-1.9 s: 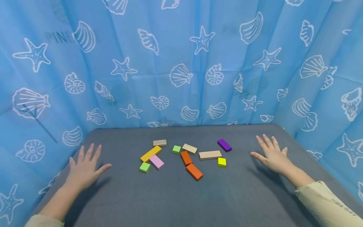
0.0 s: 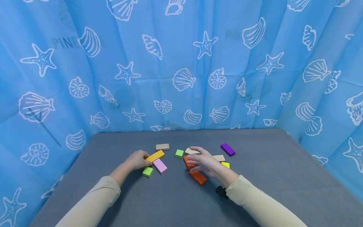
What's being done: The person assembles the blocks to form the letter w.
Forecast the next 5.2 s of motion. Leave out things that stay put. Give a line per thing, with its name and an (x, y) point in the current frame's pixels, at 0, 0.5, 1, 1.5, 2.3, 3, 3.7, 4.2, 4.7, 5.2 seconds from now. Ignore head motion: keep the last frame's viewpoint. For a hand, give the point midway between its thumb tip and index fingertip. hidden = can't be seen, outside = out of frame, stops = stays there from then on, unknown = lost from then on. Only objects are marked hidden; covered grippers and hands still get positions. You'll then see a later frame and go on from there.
long orange-yellow block: (154, 156) (153, 157) (151, 157) (150, 159) (141, 161) (131, 171) (142, 190) (148, 193) (145, 193) (141, 188)
pink block: (160, 166) (160, 166) (160, 166) (160, 166) (161, 166) (160, 161) (152, 157) (146, 158) (142, 159) (141, 159)
left hand: (154, 162) (152, 158) (150, 156) (150, 159) (141, 160) (130, 170) (143, 186) (151, 190) (152, 193) (147, 190)
right hand: (192, 153) (183, 156) (176, 158) (167, 161) (164, 167) (164, 161) (154, 150) (150, 156) (144, 157) (156, 160)

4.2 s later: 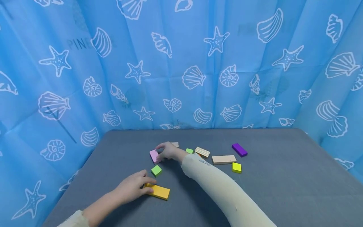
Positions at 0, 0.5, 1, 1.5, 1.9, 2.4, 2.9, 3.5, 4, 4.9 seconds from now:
long orange-yellow block: (157, 191) (154, 191) (150, 186) (151, 184) (154, 181) (154, 177) stops
green square block: (157, 170) (157, 170) (163, 166) (170, 163) (170, 163) (170, 163) (170, 163) (170, 163) (170, 163) (171, 165)
left hand: (160, 189) (160, 192) (156, 189) (153, 183) (158, 183) (159, 179) (158, 177) (153, 166) (154, 166) (156, 165)
right hand: (159, 154) (154, 156) (165, 159) (157, 155) (154, 156) (154, 156) (154, 156) (163, 151) (170, 160) (173, 167)

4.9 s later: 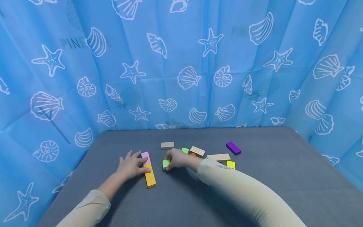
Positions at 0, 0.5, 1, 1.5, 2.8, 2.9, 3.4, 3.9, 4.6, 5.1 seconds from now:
green square block: (167, 165) (164, 179) (162, 186) stops
right hand: (169, 166) (167, 181) (165, 185) (164, 187) (171, 156) (172, 152) (174, 141) (171, 145) (174, 145) (174, 142)

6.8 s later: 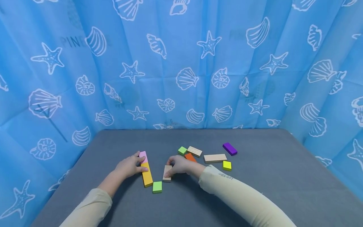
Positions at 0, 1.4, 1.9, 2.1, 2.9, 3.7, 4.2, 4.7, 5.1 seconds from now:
striped wooden block: (195, 151) (195, 151) (195, 151) (194, 151) (194, 151) (195, 150) (195, 145) (192, 144) (189, 146)
right hand: (169, 172) (167, 172) (174, 164) (180, 158) (198, 149) (200, 153) (201, 147) (199, 141) (194, 141)

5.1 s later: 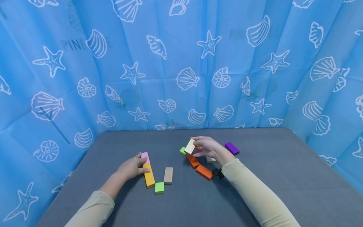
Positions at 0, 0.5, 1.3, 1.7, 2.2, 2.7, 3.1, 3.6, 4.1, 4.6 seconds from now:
striped wooden block: (191, 146) (183, 149) (172, 154) (172, 158) stops
right hand: (196, 141) (188, 143) (177, 149) (175, 155) (175, 157) (176, 156) (175, 158) (174, 159) (174, 159) (177, 151)

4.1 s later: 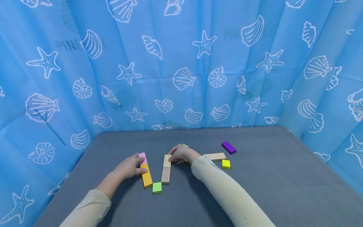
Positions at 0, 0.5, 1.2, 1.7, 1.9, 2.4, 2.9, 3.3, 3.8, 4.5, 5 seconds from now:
green square block: (186, 146) (185, 147) (184, 148) (185, 148) (186, 149) (179, 147) (178, 151) (176, 151) stops
left hand: (150, 166) (151, 164) (170, 166) (172, 169) stops
right hand: (172, 159) (174, 150) (187, 145) (188, 149) (189, 149) (183, 146) (182, 150) (180, 151) stops

